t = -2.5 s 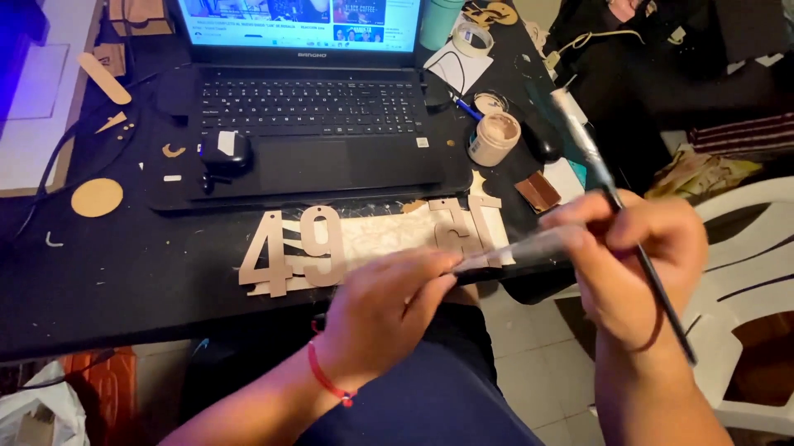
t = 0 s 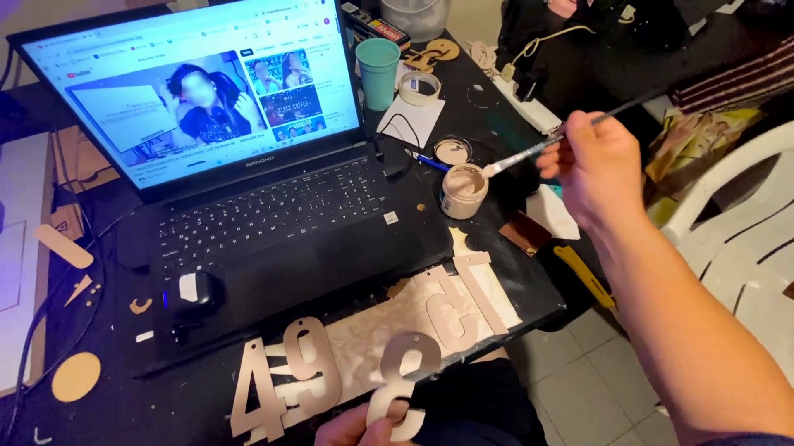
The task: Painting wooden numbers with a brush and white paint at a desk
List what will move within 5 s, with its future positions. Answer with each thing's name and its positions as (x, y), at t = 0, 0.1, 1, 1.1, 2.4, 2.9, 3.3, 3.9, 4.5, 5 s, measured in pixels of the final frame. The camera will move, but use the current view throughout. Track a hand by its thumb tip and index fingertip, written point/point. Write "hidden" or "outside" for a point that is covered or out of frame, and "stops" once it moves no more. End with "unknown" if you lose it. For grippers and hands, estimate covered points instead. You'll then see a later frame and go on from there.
black-handled paintbrush: (573, 134) (583, 151) (585, 353) (583, 353) outside outside outside outside outside outside
wooden number 3: (399, 387) (401, 386) (416, 375) (415, 376) (412, 381) (405, 380) (402, 380) (402, 371) stops
right hand: (572, 113)/(568, 130) (592, 131)/(590, 143) (588, 363)/(596, 335) (585, 364)/(592, 334) outside outside/(516, 443) outside outside outside outside

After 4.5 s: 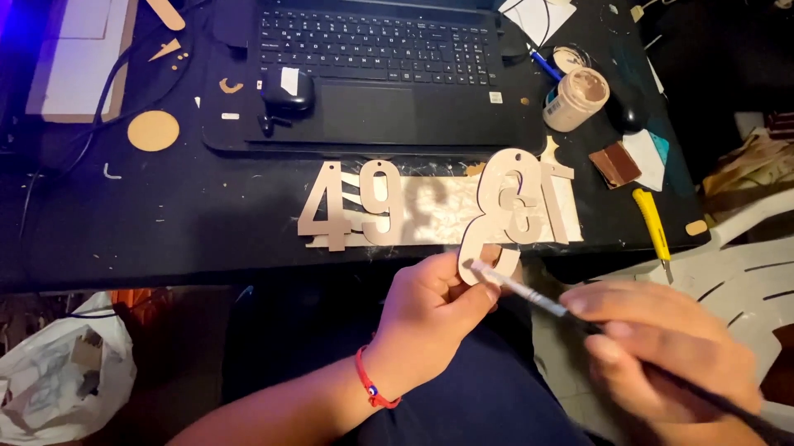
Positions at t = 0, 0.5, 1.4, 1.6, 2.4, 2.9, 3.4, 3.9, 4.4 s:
black-handled paintbrush: (602, 333) (606, 327) (615, 312) (609, 331) (582, 344) (649, 286) (660, 280) (682, 276) (673, 288)
left hand: (495, 291)/(503, 276) (496, 292)/(505, 272) (497, 297)/(500, 276) (489, 298)/(500, 288) (494, 295)/(492, 301) (485, 293)/(493, 261) (482, 292)/(495, 262) (478, 292)/(499, 269) (476, 291)/(494, 274)
right hand: (589, 340)/(610, 328) (593, 330)/(615, 321) (591, 313)/(616, 307) (588, 336)/(612, 325) (566, 350)/(592, 338) (607, 283)/(635, 277) (617, 281)/(650, 272) (658, 273)/(693, 268) (682, 304)/(722, 303)

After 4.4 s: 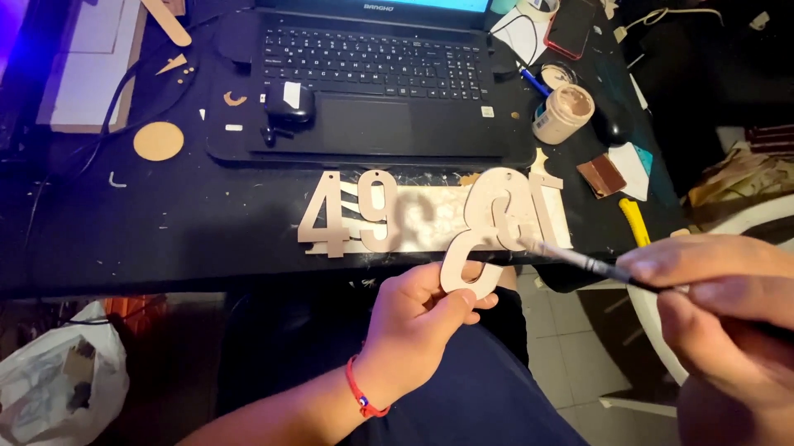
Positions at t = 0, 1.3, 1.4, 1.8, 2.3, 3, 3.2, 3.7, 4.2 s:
black-handled paintbrush: (653, 285) (643, 271) (630, 300) (642, 271) (641, 270) (657, 245) (672, 211) (665, 221) (638, 281)
wooden number 3: (479, 233) (485, 241) (485, 243) (487, 245) stops
left hand: (470, 293)/(487, 277) (467, 295)/(486, 287) (468, 296)/(486, 287) (466, 298)/(485, 290) (466, 300)/(485, 294) (469, 304)/(491, 302) (464, 304)/(486, 300) stops
right hand: (662, 300)/(697, 297) (642, 287)/(670, 284) (608, 308)/(625, 295) (638, 282)/(664, 282) (630, 270)/(660, 273) (610, 250)/(636, 237) (646, 206)/(672, 203) (628, 215)/(652, 210) (605, 282)/(624, 277)

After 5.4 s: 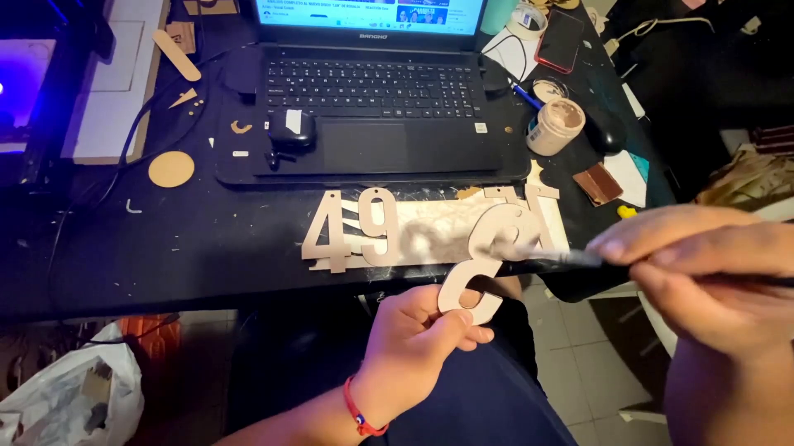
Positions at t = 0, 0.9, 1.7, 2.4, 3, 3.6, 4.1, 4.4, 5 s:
black-handled paintbrush: (640, 264) (622, 289) (620, 307) (669, 290) (593, 333) (590, 339) (562, 370) (561, 363) (618, 375)
wooden number 3: (480, 264) (480, 264) (474, 267) (450, 287) (446, 302) stops
left hand: (462, 315)/(481, 311) (461, 315)/(479, 309) (458, 319)/(475, 313) (432, 329)/(445, 327) (426, 347)/(443, 348) (422, 345)/(442, 341) stops
right hand: (632, 275)/(654, 262) (598, 288)/(616, 274) (578, 298)/(594, 288) (685, 304)/(702, 295) (577, 332)/(585, 324) (589, 343)/(598, 334) (549, 381)/(566, 364) (550, 369)/(570, 359) (643, 392)/(616, 364)

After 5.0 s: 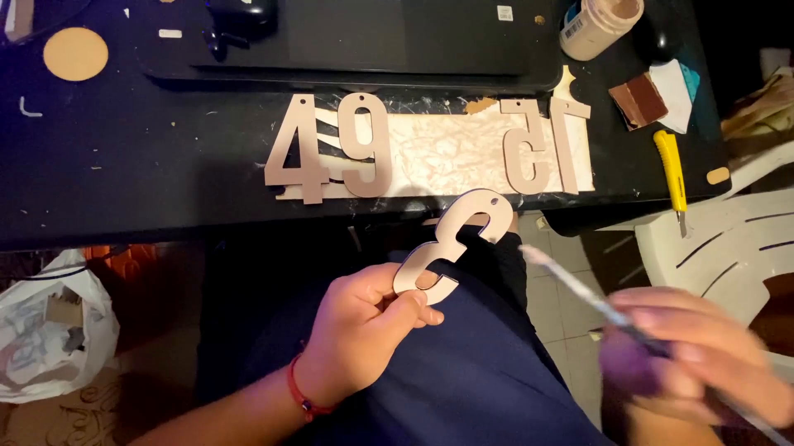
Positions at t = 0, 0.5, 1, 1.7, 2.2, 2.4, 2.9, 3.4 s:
black-handled paintbrush: (648, 339) (622, 233) (569, 136) (535, 242) (561, 281) (578, 277) (573, 279) (627, 222)
wooden number 3: (447, 247) (430, 218) (425, 212) (426, 212) (435, 222) (435, 221) (437, 221) (442, 232)
left hand: (415, 300)/(437, 284) (412, 260)/(429, 251) (410, 246)/(426, 245) (411, 253)/(428, 249) (416, 258)/(433, 255) (416, 258)/(433, 255) (418, 258)/(433, 255) (419, 267)/(434, 266)
right hand: (675, 360)/(648, 328) (588, 222)/(595, 221) (524, 156)/(545, 129) (501, 234)/(502, 230) (523, 263)/(537, 268) (547, 273)/(565, 273) (540, 274)/(554, 274) (602, 235)/(629, 231)

